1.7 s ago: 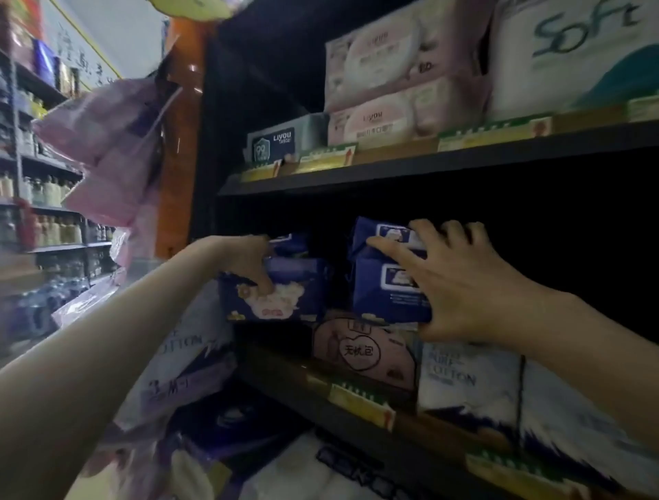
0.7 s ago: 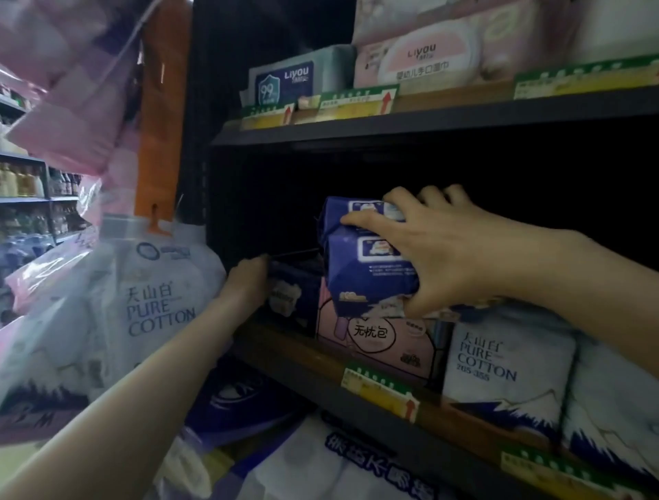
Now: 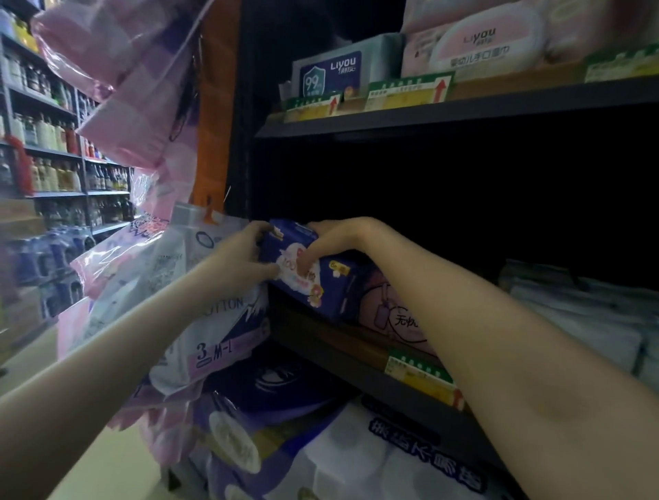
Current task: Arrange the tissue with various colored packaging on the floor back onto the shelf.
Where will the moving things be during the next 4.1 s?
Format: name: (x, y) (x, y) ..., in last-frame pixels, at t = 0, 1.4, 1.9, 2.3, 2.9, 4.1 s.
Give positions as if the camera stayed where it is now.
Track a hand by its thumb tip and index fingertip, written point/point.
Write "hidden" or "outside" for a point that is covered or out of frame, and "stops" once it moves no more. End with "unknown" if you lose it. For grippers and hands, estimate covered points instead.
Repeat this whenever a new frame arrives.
bunch of dark blue tissue packs: (312, 271) (317, 288) (321, 288) (309, 290) hidden hidden
left hand: (275, 265)/(272, 223) (299, 259)/(306, 236) (300, 267)/(299, 264) (399, 266)/(405, 250) unknown
right hand: (291, 273)/(293, 245) (306, 277)/(316, 266) (355, 275)/(338, 271) (473, 273)/(443, 266) unknown

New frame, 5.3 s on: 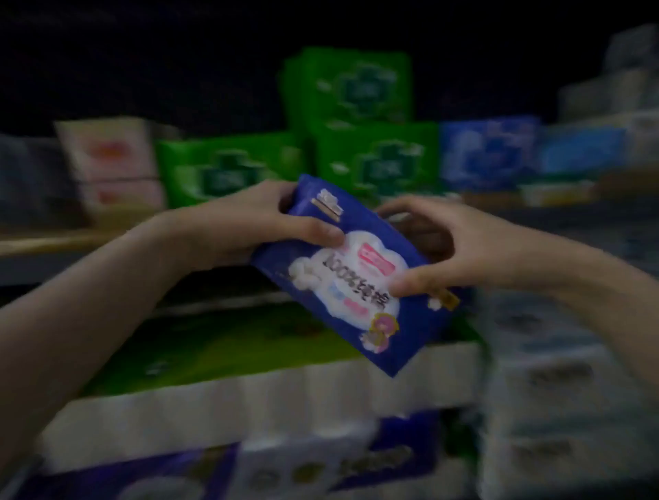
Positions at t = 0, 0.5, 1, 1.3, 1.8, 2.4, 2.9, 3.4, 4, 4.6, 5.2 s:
single dark blue tissue pack: (355, 273) hidden outside outside outside outside outside outside outside outside outside
right hand: (389, 306)/(368, 237) outside outside outside outside outside outside outside outside outside outside

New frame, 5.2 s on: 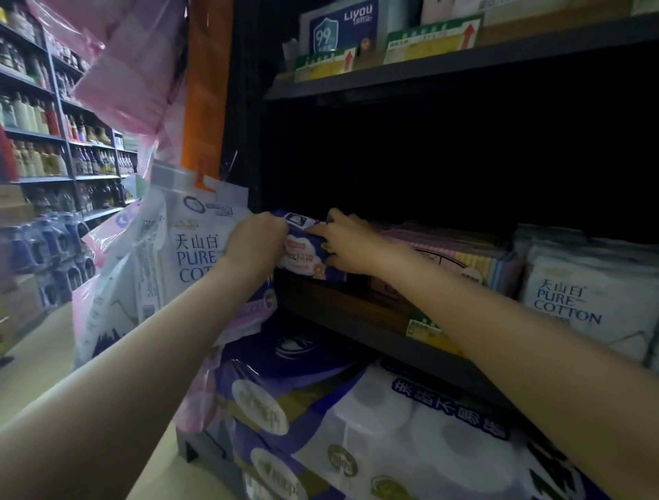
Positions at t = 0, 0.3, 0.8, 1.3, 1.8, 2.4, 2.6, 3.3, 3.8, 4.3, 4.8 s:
single dark blue tissue pack: (306, 248) (303, 245) (306, 252) (298, 249) (313, 247) (310, 250) (313, 252) (315, 253) (325, 254) (304, 250) (306, 247)
left hand: (272, 239)/(270, 235) (275, 238)/(271, 232) (277, 238)/(284, 230) (260, 241)/(281, 217) (278, 255)/(288, 253) (290, 247)/(290, 232) (294, 248)/(307, 207) (284, 242)/(292, 221) (278, 250)/(280, 209) (245, 287)/(278, 256) (263, 284)/(283, 245)
right hand: (320, 256)/(302, 217) (318, 261)/(303, 214) (322, 260)/(307, 224) (299, 261)/(290, 210) (322, 255)/(312, 207) (317, 261)/(303, 217) (319, 260)/(308, 222) (329, 262)/(327, 235) (366, 245)/(343, 226) (307, 265)/(278, 233) (297, 253)/(292, 222)

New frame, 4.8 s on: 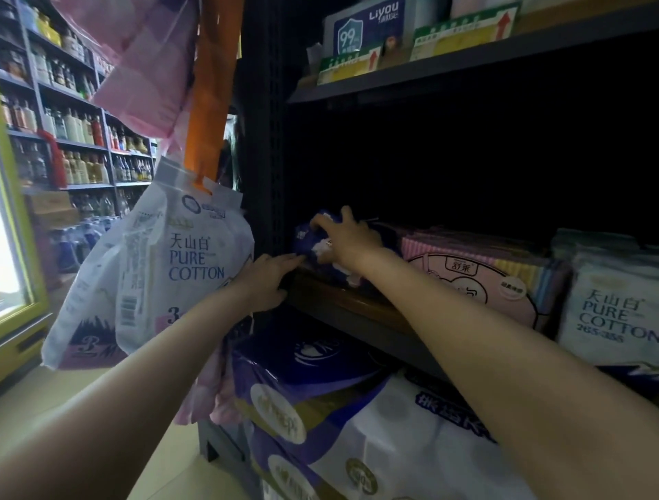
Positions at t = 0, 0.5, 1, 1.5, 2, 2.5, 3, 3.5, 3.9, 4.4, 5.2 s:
pink striped tissue pack: (472, 285) (472, 285) (472, 285) (472, 285) (472, 285) (464, 288) (462, 292) (461, 292) (451, 288) (452, 279) (441, 278)
left hand: (284, 289)/(304, 249) (279, 279)/(299, 262) (288, 269)/(297, 229) (296, 243)/(304, 236) (317, 249)/(322, 238) (370, 268)/(365, 230) (368, 269)/(368, 235) (366, 266)/(371, 236) (396, 268)/(413, 220) (422, 272)/(429, 235) (504, 303)/(523, 241)
right hand: (318, 257)/(313, 226) (315, 257)/(301, 228) (321, 272)/(289, 225) (355, 264)/(329, 235) (371, 257)/(352, 233) (436, 290)/(416, 228) (400, 254)/(401, 224) (459, 303)/(465, 250) (446, 306)/(442, 251) (494, 274)/(477, 261) (646, 366)/(638, 269)

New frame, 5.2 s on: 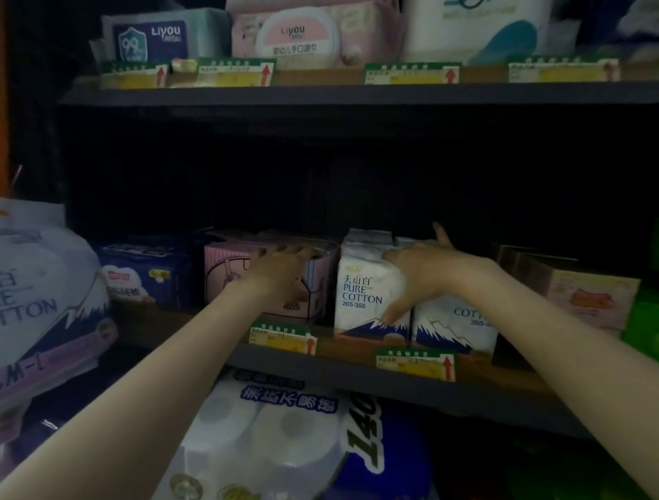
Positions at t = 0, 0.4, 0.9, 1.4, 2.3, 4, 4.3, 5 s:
white Pure Cotton pack: (372, 295) (359, 292) (357, 295) (360, 296) (341, 283) stops
left hand: (306, 294)/(317, 243) (304, 284)/(303, 243) (333, 291)/(344, 236) (310, 273)/(311, 230) (191, 283)/(174, 244) (191, 278)/(194, 247) (190, 274)/(197, 244) (167, 269)/(165, 244)
right hand: (377, 321)/(380, 257) (350, 317)/(369, 265) (346, 316)/(370, 263) (343, 275)/(348, 242) (197, 255)/(183, 243) (206, 236)/(206, 236) (217, 239)/(217, 240) (202, 238)/(194, 232)

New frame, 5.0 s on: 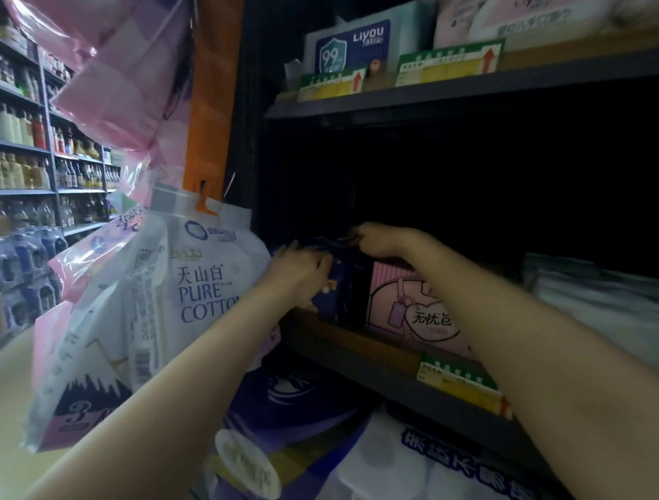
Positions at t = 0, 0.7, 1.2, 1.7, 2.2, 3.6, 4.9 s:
single dark blue tissue pack: (311, 282) (307, 278) (310, 282) (310, 282) (306, 282) (340, 290) (340, 290)
white Pure Cotton pack: (602, 325) (602, 325) (602, 325) (602, 325) (602, 325) (598, 350) (593, 354)
left hand: (328, 278)/(324, 252) (322, 271)/(329, 252) (345, 299)/(339, 256) (292, 274)/(294, 256) (276, 287)/(289, 239) (632, 396)/(629, 287) outside
right hand: (358, 248)/(347, 241) (343, 249)/(325, 244) (397, 307)/(363, 251) (314, 293)/(316, 252) (335, 282)/(330, 270) outside outside

